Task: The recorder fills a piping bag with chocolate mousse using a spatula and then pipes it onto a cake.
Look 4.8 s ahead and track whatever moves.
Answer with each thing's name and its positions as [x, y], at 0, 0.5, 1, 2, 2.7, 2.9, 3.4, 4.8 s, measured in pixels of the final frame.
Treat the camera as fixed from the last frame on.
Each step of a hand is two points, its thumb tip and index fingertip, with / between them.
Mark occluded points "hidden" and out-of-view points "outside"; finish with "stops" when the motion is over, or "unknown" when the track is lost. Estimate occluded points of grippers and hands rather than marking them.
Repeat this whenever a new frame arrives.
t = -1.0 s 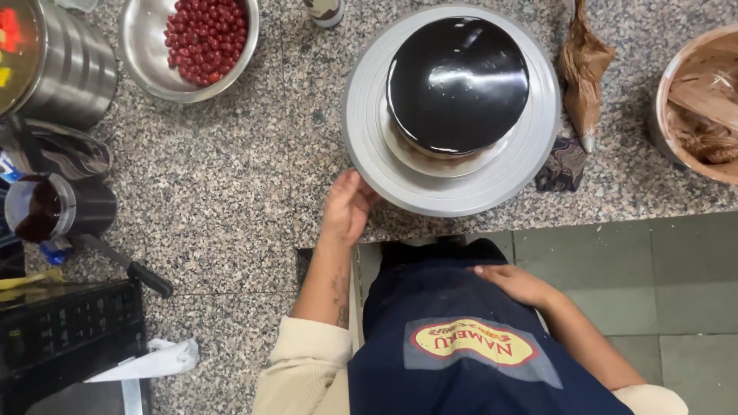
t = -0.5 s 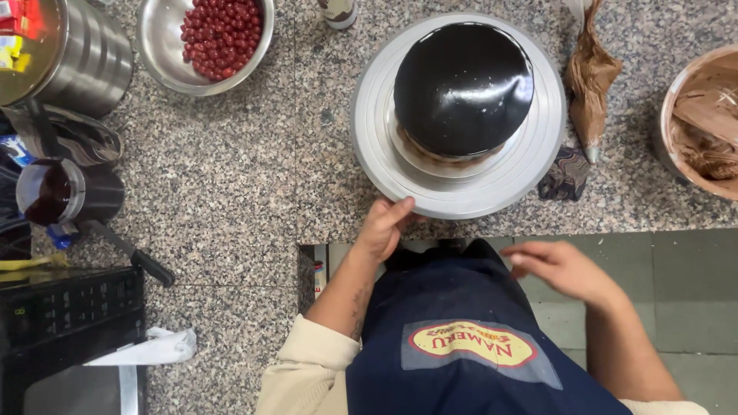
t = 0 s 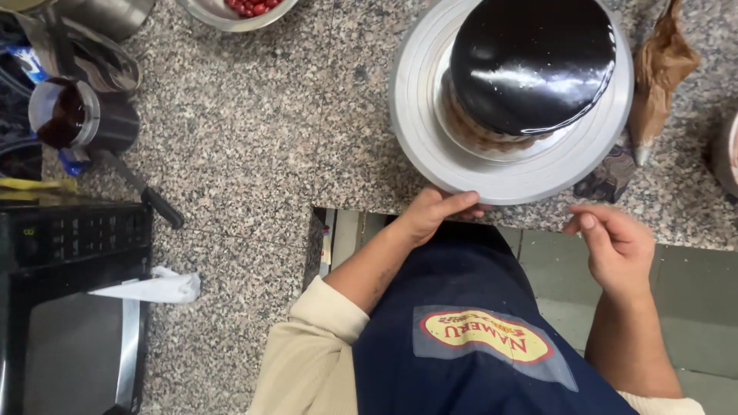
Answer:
chocolate glazed cake on round board: [528, 71] [528, 71] [528, 71] [528, 71] [528, 71] [528, 71] [528, 71] [526, 155]
left hand: [472, 195]/[482, 193] [449, 185]/[462, 181] [406, 154]/[417, 153] [454, 190]/[463, 191] [449, 194]/[459, 200] [438, 202]/[442, 214] [430, 177]/[443, 142] [453, 220]/[447, 221]
right hand: [584, 217]/[575, 210] [575, 215]/[571, 212] [571, 220]/[568, 212] [527, 203]/[530, 199] [526, 201]/[530, 196] [527, 201]/[530, 195] [638, 173]/[629, 172] [604, 161]/[598, 139]

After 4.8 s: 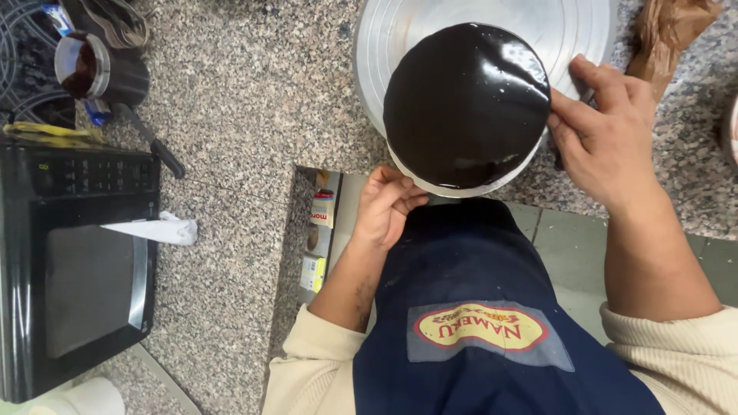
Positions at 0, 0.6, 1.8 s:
chocolate glazed cake on round board: [466, 110] [454, 156] outside
left hand: [405, 179]/[400, 179] [415, 224]/[423, 199] outside
right hand: [558, 121]/[549, 95] [561, 168]/[556, 144] outside

